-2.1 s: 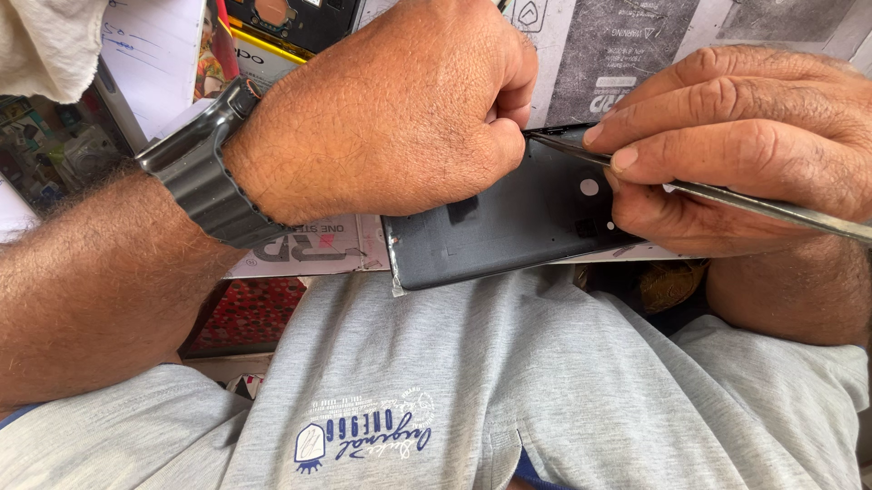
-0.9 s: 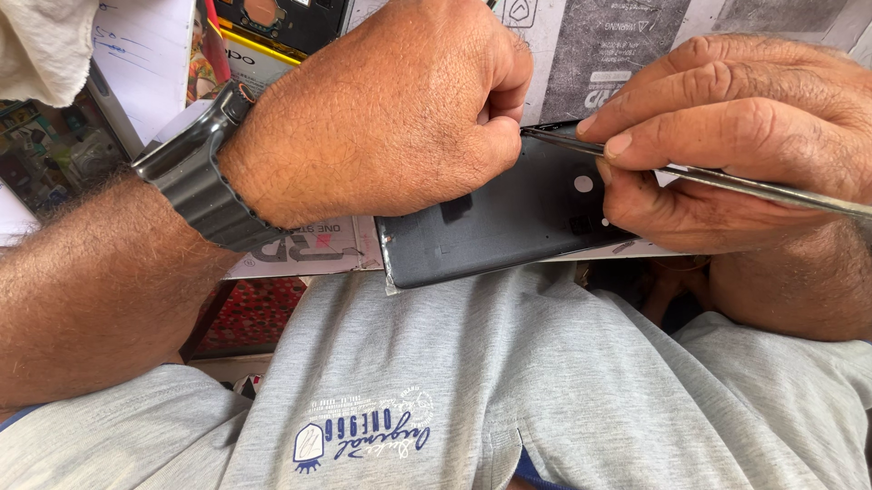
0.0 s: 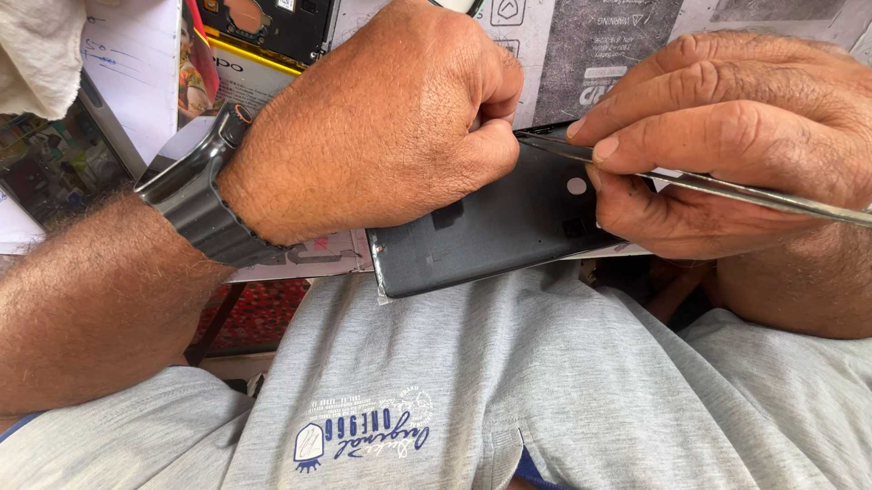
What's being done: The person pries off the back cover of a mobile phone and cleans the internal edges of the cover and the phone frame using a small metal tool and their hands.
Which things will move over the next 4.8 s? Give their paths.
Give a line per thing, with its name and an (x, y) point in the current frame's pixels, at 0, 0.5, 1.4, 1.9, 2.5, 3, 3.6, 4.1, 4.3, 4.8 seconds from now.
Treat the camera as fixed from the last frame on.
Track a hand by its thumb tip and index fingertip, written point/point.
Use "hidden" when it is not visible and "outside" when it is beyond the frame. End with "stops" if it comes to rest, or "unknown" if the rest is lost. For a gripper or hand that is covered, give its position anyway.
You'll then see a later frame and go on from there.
metal tweezers: (692, 181) (702, 175) (713, 135) (710, 129) (707, 138) (708, 141) (704, 144) (703, 148) stops
right hand: (578, 170)/(613, 139) (593, 165)/(631, 138) (607, 132)/(643, 109) (605, 136)/(639, 105) (608, 137)/(639, 112) (607, 143)/(645, 113) stops

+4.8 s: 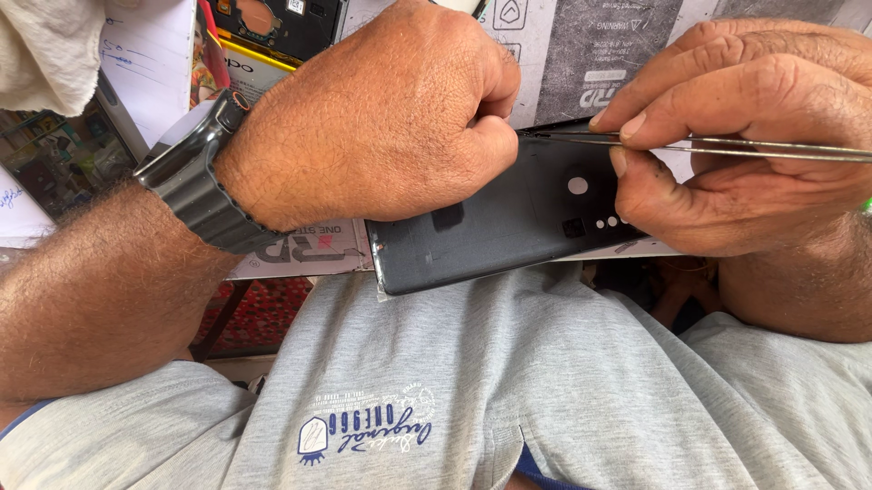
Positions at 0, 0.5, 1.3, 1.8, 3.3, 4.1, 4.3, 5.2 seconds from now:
metal tweezers: (708, 146) (711, 144) (706, 146) (704, 151) (698, 155) (694, 158) (691, 163) (683, 166)
right hand: (608, 140)/(645, 113) (603, 139)/(639, 111) (600, 143)/(639, 116) (593, 149)/(634, 121) (591, 149)/(630, 126) (588, 155)/(629, 123) (585, 158)/(619, 126) (575, 164)/(610, 135)

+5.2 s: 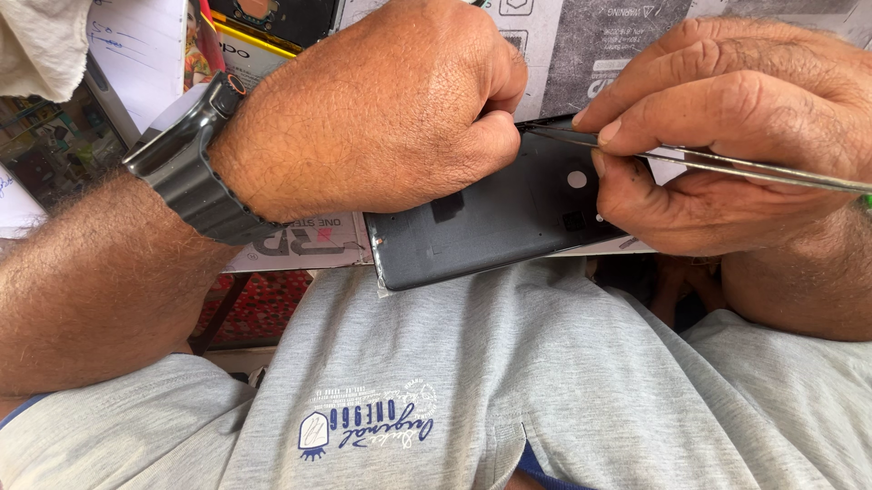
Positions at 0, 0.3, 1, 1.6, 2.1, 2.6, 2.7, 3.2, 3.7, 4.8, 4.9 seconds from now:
metal tweezers: (696, 159) (694, 160) (697, 173) (698, 189) (695, 193) (688, 191) (688, 191) (688, 193) (679, 205) stops
left hand: (488, 124)/(481, 133) (490, 126)/(486, 134) (478, 120)/(473, 131) (469, 111)/(473, 105) (472, 105)/(480, 115) (487, 124)/(483, 129) (489, 124)/(481, 129) (493, 124)/(484, 130) (483, 128)/(476, 133) (492, 126)/(475, 126) (491, 127)/(478, 127)
right hand: (584, 156)/(621, 125) (586, 154)/(623, 128) (587, 160)/(626, 132) (581, 165)/(623, 139) (575, 170)/(617, 141) (574, 168)/(612, 142) (574, 168)/(612, 142) (571, 170)/(609, 143) (571, 168)/(602, 150) (572, 160)/(602, 152) (572, 160)/(603, 148)

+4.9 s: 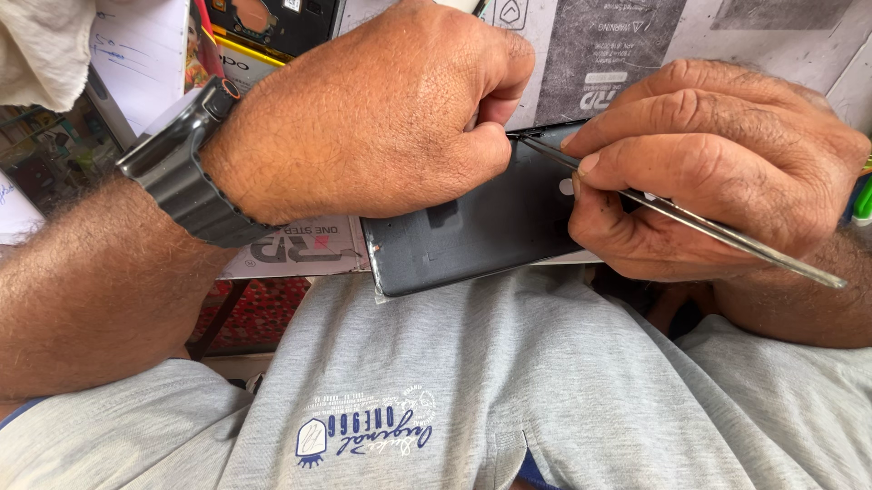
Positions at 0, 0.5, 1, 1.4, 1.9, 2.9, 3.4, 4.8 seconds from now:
metal tweezers: (665, 207) (662, 203) (660, 199) (660, 207) (655, 205) (694, 197) (691, 158) (670, 169)
left hand: (485, 135)/(472, 135) (482, 133)/(472, 132) (489, 123)/(475, 135) (491, 122)/(474, 130) (489, 120)/(475, 131) (487, 116)/(472, 126) (485, 117)/(487, 125) (484, 109)/(479, 124)
right hand: (564, 167)/(594, 154) (567, 149)/(591, 151) (561, 150)/(585, 146) (556, 159)/(583, 147) (550, 149)/(580, 148) (571, 161)/(612, 135) (577, 144)/(622, 111) (554, 128)/(597, 116)

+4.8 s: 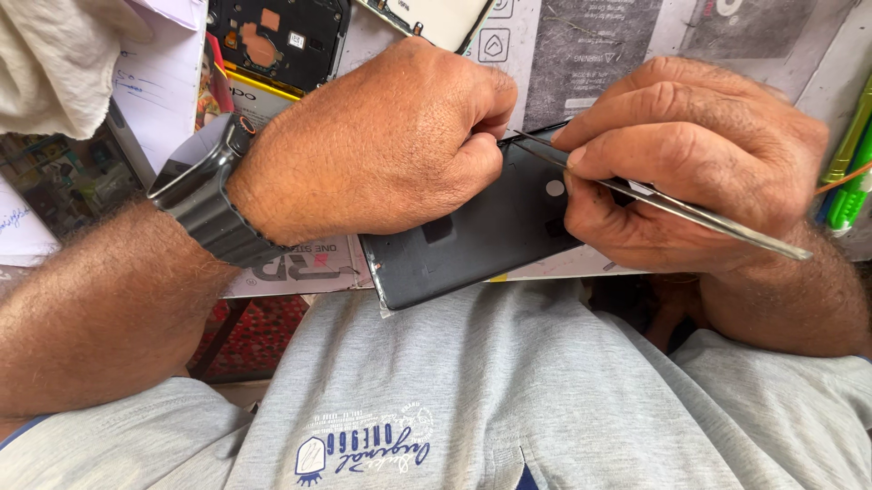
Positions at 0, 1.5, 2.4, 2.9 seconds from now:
black phone back cover: (490, 210) (484, 209) (486, 207) (509, 195)
metal tweezers: (650, 195) (648, 187) (654, 184) outside
left hand: (481, 138)/(476, 151) (480, 132)/(471, 147) (486, 131)/(469, 149) (484, 118)/(473, 129)
right hand: (545, 156)/(583, 147) (544, 168)/(587, 147) (542, 168)/(587, 139) (753, 139)/(819, 105)

